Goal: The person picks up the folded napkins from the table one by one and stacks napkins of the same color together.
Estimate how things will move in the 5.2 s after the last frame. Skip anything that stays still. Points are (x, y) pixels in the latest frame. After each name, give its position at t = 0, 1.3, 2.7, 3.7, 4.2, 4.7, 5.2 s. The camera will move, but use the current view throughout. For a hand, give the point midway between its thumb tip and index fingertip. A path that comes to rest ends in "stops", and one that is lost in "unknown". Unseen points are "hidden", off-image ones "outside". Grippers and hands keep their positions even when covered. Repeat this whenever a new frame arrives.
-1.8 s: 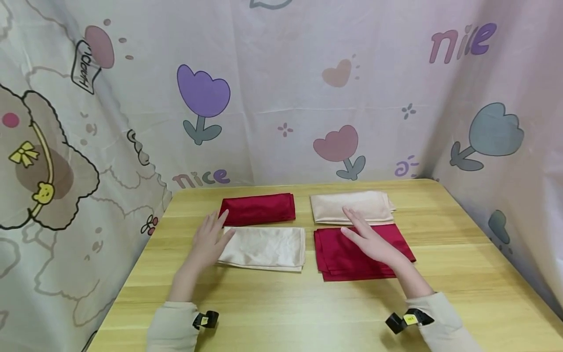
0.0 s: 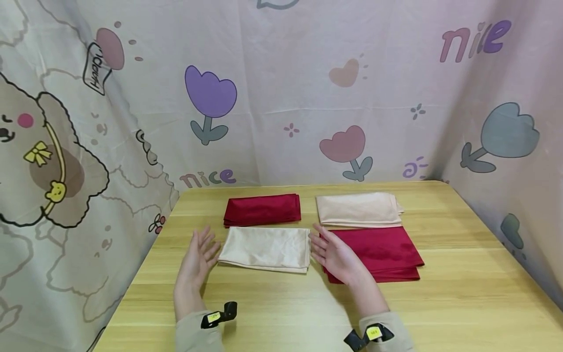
right hand: (313, 229) (314, 233) (308, 235) (303, 233) (298, 233) (296, 235) (283, 246)

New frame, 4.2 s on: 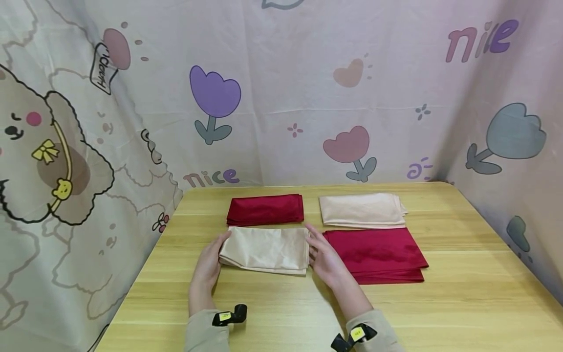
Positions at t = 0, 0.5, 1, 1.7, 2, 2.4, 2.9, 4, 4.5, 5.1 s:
folded cream satin napkin: (267, 249) (268, 249) (268, 249) (267, 249) (266, 249) (266, 246) (266, 242) (273, 235) (280, 233) (288, 229)
left hand: (219, 235) (229, 237) (230, 242) (232, 242) (233, 244) (232, 241) (232, 237) (237, 232) (243, 231) (251, 231)
right hand: (301, 233) (299, 235) (285, 246) (286, 250) (286, 249) (287, 246) (288, 243) (297, 235) (305, 232) (314, 227)

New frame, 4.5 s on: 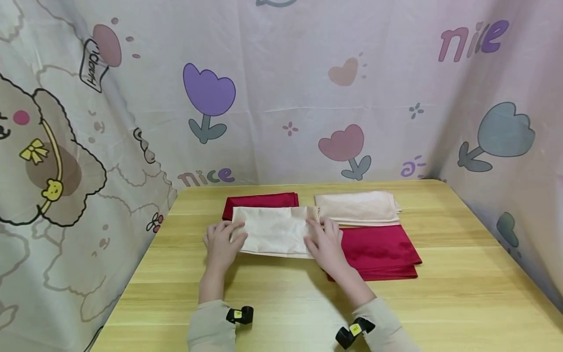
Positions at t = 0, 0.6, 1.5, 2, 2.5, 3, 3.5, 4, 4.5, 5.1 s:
folded cream satin napkin: (276, 232) (284, 227) (300, 229) (311, 228) (317, 225) (323, 218) (332, 212) (338, 210) (344, 207) (350, 206)
left hand: (239, 230) (247, 230) (264, 233) (274, 232) (278, 231) (285, 223) (294, 217) (299, 214) (306, 212) (313, 211)
right hand: (300, 231) (310, 226) (328, 228) (339, 230) (347, 228) (354, 221) (362, 215) (368, 212) (373, 210) (379, 207)

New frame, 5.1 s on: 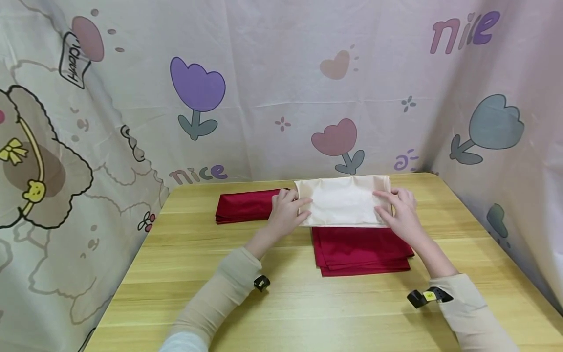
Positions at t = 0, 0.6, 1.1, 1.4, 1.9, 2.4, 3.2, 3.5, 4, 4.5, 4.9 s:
folded cream satin napkin: (343, 201) (348, 200) (351, 194) (353, 192) (354, 193) (353, 193) (351, 196) (350, 197) (348, 199) stops
left hand: (307, 208) (314, 206) (317, 201) (320, 198) (322, 197) (323, 198) (321, 201) (319, 202) stops
right hand: (372, 202) (377, 200) (380, 193) (382, 190) (381, 190) (378, 191) (375, 192) stops

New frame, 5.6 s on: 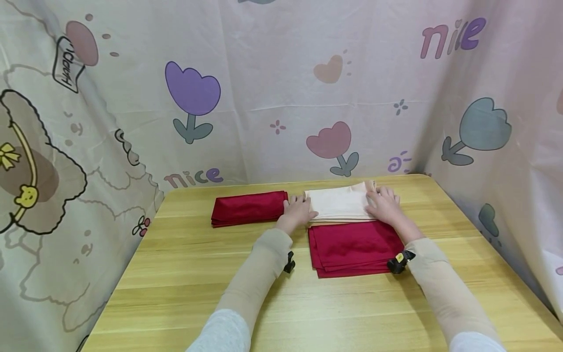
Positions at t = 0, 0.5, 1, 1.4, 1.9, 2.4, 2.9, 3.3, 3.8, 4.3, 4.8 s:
right hand: (364, 200) (361, 199) (365, 198) (366, 197) (371, 196) (376, 195) (381, 196) (389, 198) (396, 199) (406, 208) (410, 220)

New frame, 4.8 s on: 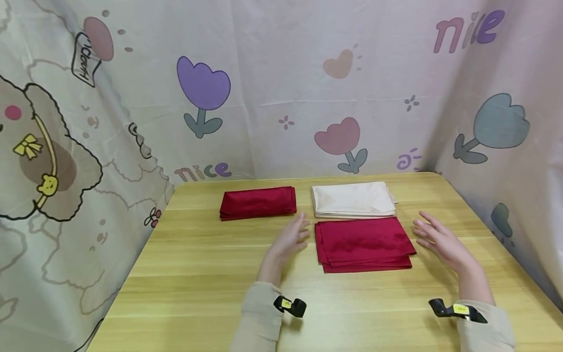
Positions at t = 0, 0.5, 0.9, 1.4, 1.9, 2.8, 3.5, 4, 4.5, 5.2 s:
left hand: (300, 214) (299, 224) (296, 227) (305, 229) (316, 229) (316, 228) (309, 224) (327, 233) (332, 242) (330, 244)
right hand: (419, 218) (417, 221) (415, 222) (410, 223) (405, 223) unknown

